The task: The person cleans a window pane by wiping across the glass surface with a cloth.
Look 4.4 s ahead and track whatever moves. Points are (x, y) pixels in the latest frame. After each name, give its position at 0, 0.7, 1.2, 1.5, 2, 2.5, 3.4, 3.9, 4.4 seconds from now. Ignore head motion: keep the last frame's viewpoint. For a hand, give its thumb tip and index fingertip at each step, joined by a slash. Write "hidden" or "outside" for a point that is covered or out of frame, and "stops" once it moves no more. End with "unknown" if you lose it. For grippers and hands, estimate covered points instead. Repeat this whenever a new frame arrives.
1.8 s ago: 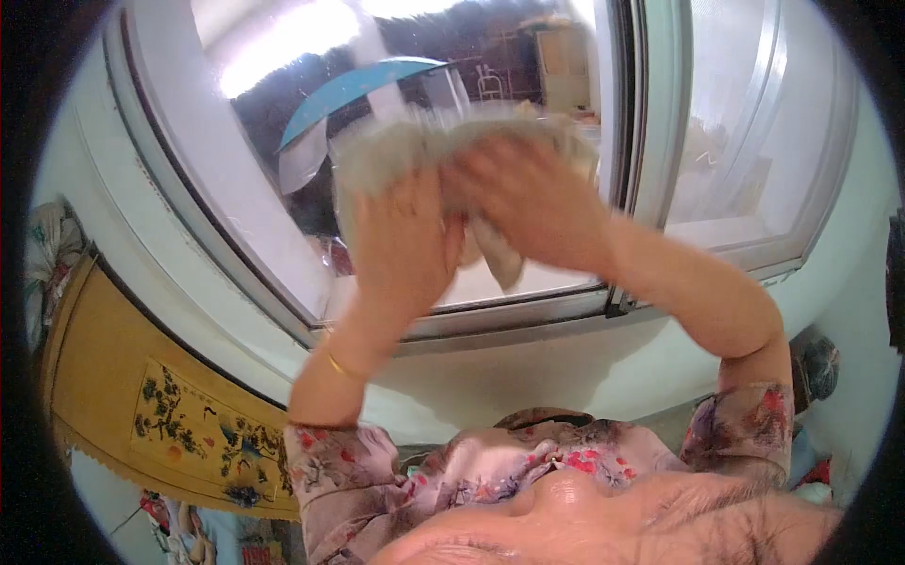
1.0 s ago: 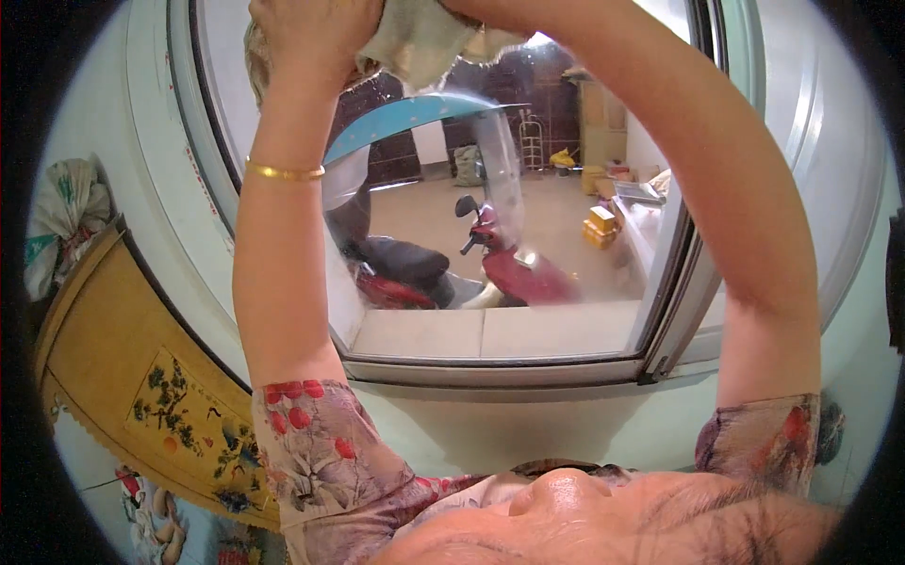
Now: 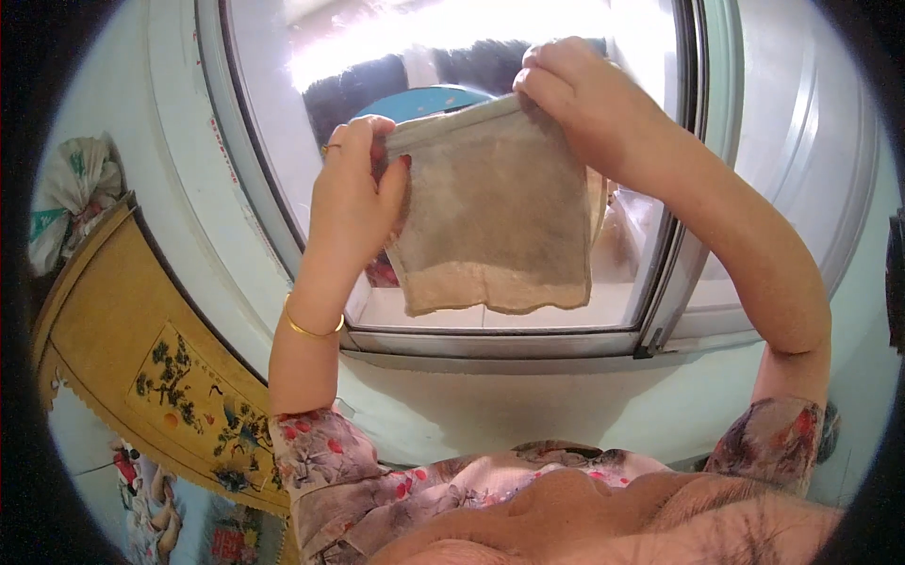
grey-green cleaning cloth: (492, 206) (512, 187) (494, 154) (504, 142) (503, 146) (489, 158) (502, 143) (490, 73) (486, 37)
left hand: (394, 158)/(386, 123) (394, 110)/(391, 108) (417, 87)/(401, 53) (475, 111)/(469, 91) (403, 94)/(404, 78) (382, 67)/(367, 61) (480, 98)/(446, 48) outside outside
right hand: (556, 111)/(522, 89) (601, 67)/(587, 73) (570, 74)/(560, 54) (530, 120)/(529, 98) (565, 97)/(553, 70) (548, 75)/(537, 55) (527, 86)/(540, 24) outside outside

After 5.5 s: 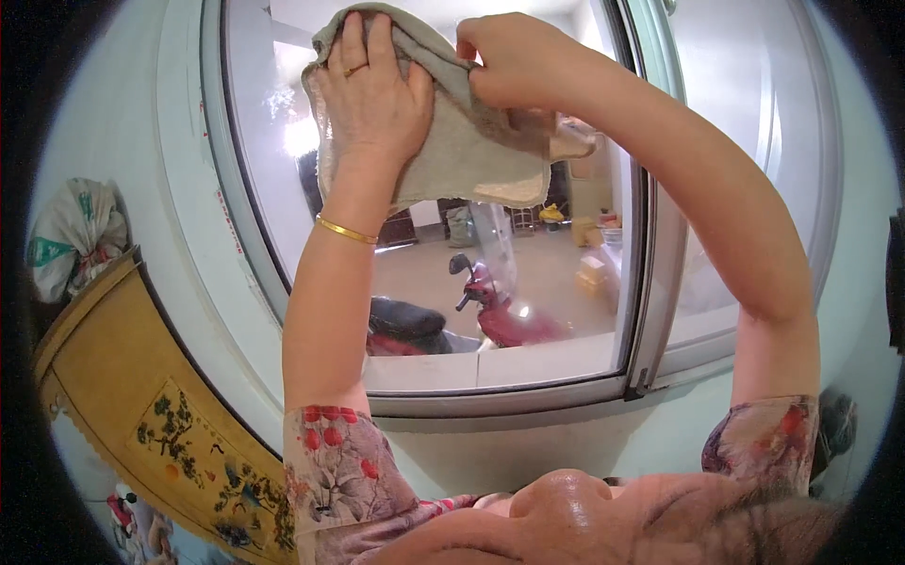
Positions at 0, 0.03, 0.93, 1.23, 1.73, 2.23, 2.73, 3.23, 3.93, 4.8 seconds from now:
grey-green cleaning cloth: (441, 120) (441, 120) (415, 83) (437, 104) (418, 93) (424, 93) (425, 96) (425, 79) (460, 275) (349, 170)
left hand: (415, 61)/(383, 17) (414, 61)/(383, 17) (424, 69)/(419, 28) (427, 76)/(420, 26) (428, 71)/(386, 17) (425, 66)/(391, 24) (417, 66)/(391, 25) (388, 27)/outside (443, 289)/(423, 243) (302, 114)/(278, 82)
right hand: (485, 78)/(472, 47) (486, 77)/(473, 49) (434, 184)/(412, 161) (357, 212)/(340, 196) (422, 96)/(417, 79) (434, 72)/(444, 62) (427, 85)/(396, 63) (411, 53)/(404, 39) (463, 315)/(444, 277) (314, 114)/(306, 85)

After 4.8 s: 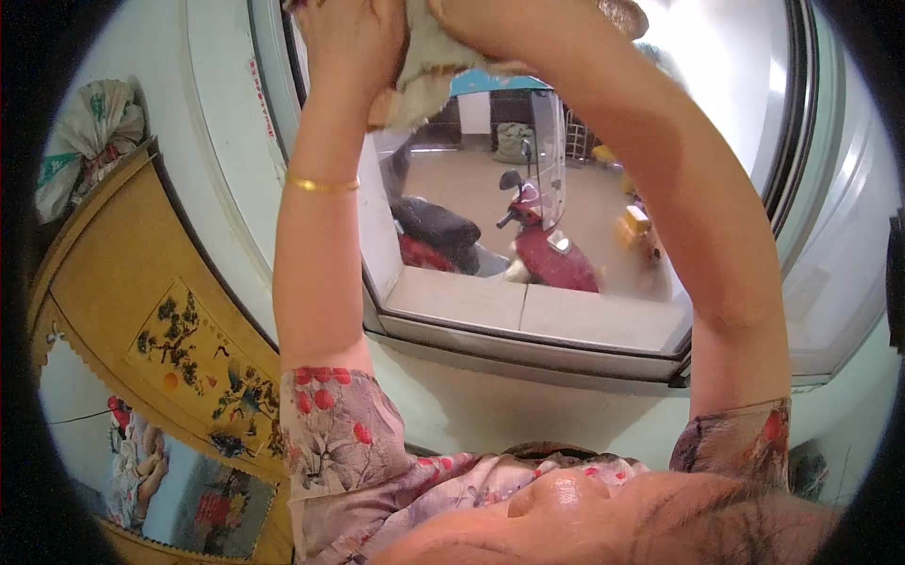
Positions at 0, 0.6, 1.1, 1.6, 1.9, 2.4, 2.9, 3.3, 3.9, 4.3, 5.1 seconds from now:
grey-green cleaning cloth: (438, 49) (535, 315) (627, 82) (672, 156) (643, 325) (721, 115) (681, 203) (627, 343) (630, 283) (628, 231) (649, 274)
left hand: outside (506, 335)/(487, 288) outside (659, 123)/(668, 57) (609, 340)/(629, 297) unknown
right hand: outside (518, 342)/(506, 303) (684, 14)/outside (688, 168)/(679, 126) (645, 355)/(642, 311) (766, 37)/(759, 28) (731, 150)/(727, 113) (624, 360)/(627, 326) unknown

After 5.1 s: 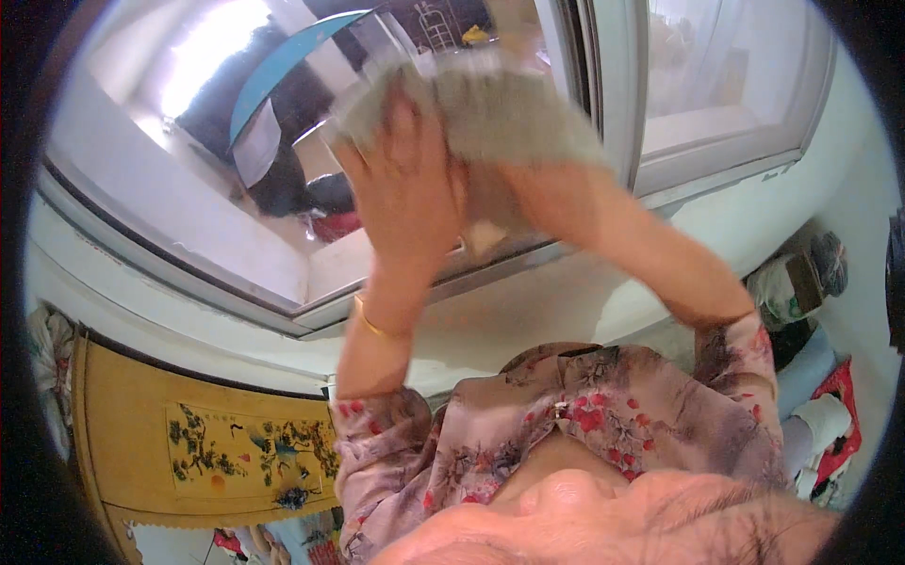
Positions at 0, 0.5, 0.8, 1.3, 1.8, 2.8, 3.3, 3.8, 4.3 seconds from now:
grey-green cleaning cloth: (474, 134) (417, 101) (501, 145) (535, 167) (382, 228) (493, 185) (220, 60) (251, 31) (428, 243)
right hand: (497, 181)/(464, 142) outside (520, 194)/(498, 154) (573, 244)/(549, 200) (606, 261)/(585, 229) (581, 262)/(569, 238) (397, 30)/outside (389, 57)/outside (379, 49)/outside

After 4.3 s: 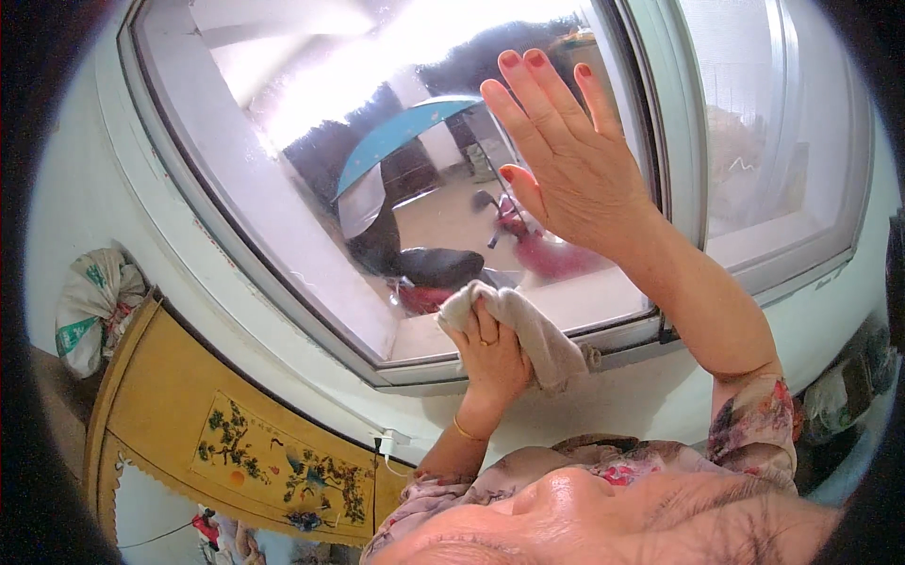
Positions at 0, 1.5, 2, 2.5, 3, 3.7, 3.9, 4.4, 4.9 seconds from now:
grey-green cleaning cloth: (520, 332) (483, 236) (516, 96) (501, 330) (346, 146) (379, 317) (430, 376) (288, 197) (440, 296)
left hand: (524, 338)/(507, 304) (483, 223)/(462, 177) (467, 48)/outside (499, 341)/(482, 302) (302, 97)/(261, 70) (377, 301)/(325, 272) (433, 368)/(394, 340) (250, 149)/(215, 124) (461, 295)/(422, 250)
right hand: (515, 170)/(498, 88) (521, 175)/(505, 98) (520, 167)/(504, 106) (521, 172)/(503, 97) (529, 170)/(505, 98) (532, 157)/(516, 83) (528, 156)/(506, 88) (521, 158)/(510, 83) (551, 148)/(524, 86)

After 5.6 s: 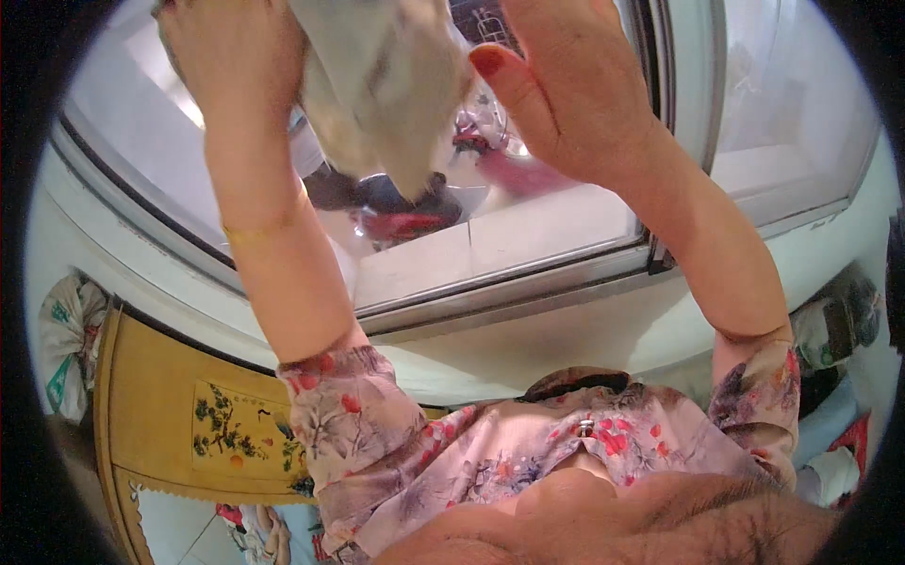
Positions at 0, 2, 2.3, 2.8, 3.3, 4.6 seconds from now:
grey-green cleaning cloth: (371, 82) (508, 15) (597, 143) (591, 113) outside outside
left hand: outside (439, 246)/(383, 209) unknown
right hand: (479, 51)/outside outside (563, 170)/(569, 110) (561, 117)/(580, 86) unknown

